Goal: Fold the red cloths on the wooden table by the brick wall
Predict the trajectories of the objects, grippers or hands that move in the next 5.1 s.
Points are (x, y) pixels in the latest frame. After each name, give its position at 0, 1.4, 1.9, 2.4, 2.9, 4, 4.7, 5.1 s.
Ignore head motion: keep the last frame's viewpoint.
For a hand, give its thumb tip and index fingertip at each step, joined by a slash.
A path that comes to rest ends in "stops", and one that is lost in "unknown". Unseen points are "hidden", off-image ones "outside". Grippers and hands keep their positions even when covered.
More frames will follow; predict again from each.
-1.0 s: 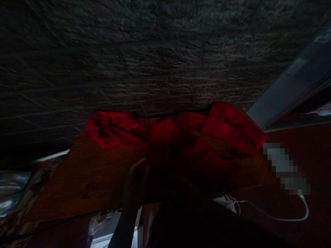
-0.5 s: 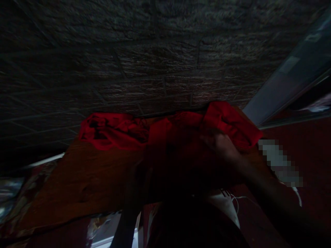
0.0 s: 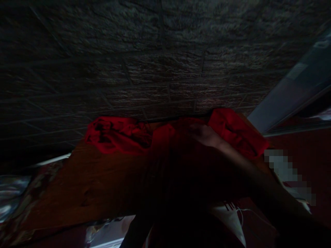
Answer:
red fringed cloth: (184, 155) (187, 155) (176, 151) (177, 154) (178, 159) (181, 157) (183, 158) (187, 159)
red fringed cloth: (118, 135) (118, 135) (108, 137) (115, 137) stops
left hand: (172, 180)/(168, 165) (157, 178)/(156, 164) (127, 149)/(132, 143) (158, 179)/(155, 167) (169, 174)/(164, 161) (184, 143)/(185, 134) (171, 130)/(171, 125) (157, 136)/(151, 129)
right hand: (190, 136)/(186, 130) (159, 121)/(162, 125) (161, 128)/(158, 127) (158, 127)/(164, 129) (155, 128)/(157, 129) (199, 173)/(210, 154) (212, 179)/(205, 163) (213, 169)/(207, 157)

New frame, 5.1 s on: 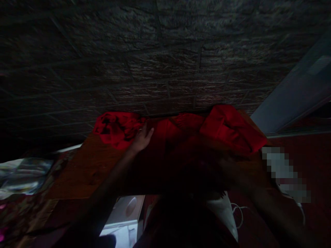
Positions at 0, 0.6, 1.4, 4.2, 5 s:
left hand: (154, 130)/(150, 124) (143, 161)/(145, 158) (141, 161)/(143, 150) (158, 181)/(159, 171) (156, 183)/(154, 179)
right hand: (203, 161)/(199, 150) (156, 173)/(158, 172) (153, 183)/(157, 177) unknown

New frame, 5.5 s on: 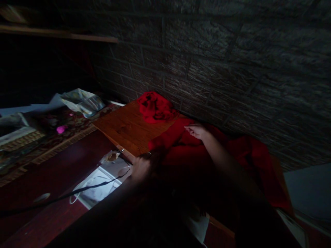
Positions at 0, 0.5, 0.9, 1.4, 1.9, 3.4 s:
red fringed cloth: (184, 152) (185, 152) (183, 152) (183, 151) (183, 151) (191, 149)
left hand: (154, 157)/(158, 153) (158, 161)/(160, 154) (156, 144)/(156, 139) (156, 147)/(156, 145) (152, 147)/(156, 138) (160, 153)/(167, 142)

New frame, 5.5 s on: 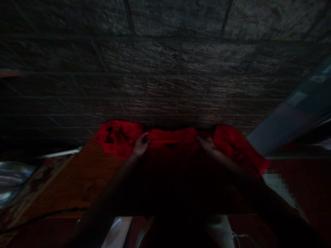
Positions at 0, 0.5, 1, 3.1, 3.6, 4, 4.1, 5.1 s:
red fringed cloth: (172, 150) (170, 148) (184, 147) hidden (170, 150) (170, 149) (169, 150) (171, 145)
red fringed cloth: (118, 138) (118, 138) (118, 138) hidden hidden (97, 162) stops
left hand: (152, 138)/(150, 133) (150, 137)/(149, 133) (182, 124)/(181, 121) unknown

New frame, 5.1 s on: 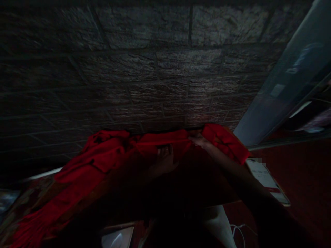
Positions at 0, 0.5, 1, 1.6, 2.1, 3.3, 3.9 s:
red fringed cloth: (163, 148) (163, 149) (164, 150) (159, 146) (155, 147) (156, 149) (155, 151)
left hand: (178, 161)/(171, 145) (180, 164)/(179, 152) unknown
right hand: (186, 137)/(188, 141) (188, 139)/(188, 141) (180, 135)/(183, 138) (177, 133)/(177, 133) (175, 134)/(177, 132) (168, 160)/(167, 164) (165, 155)/(166, 159)

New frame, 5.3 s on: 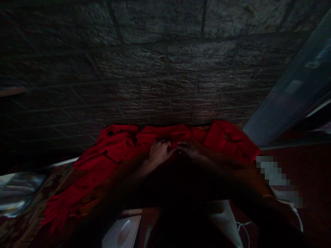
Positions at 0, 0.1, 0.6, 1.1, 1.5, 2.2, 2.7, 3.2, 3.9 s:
left hand: (175, 149)/(171, 147) (174, 149)/(172, 148) (171, 148)/(171, 150) (170, 145)/(170, 148) (165, 141)/(164, 145) (167, 140)/(166, 145) (169, 142)/(168, 145) (169, 140)/(169, 144) unknown

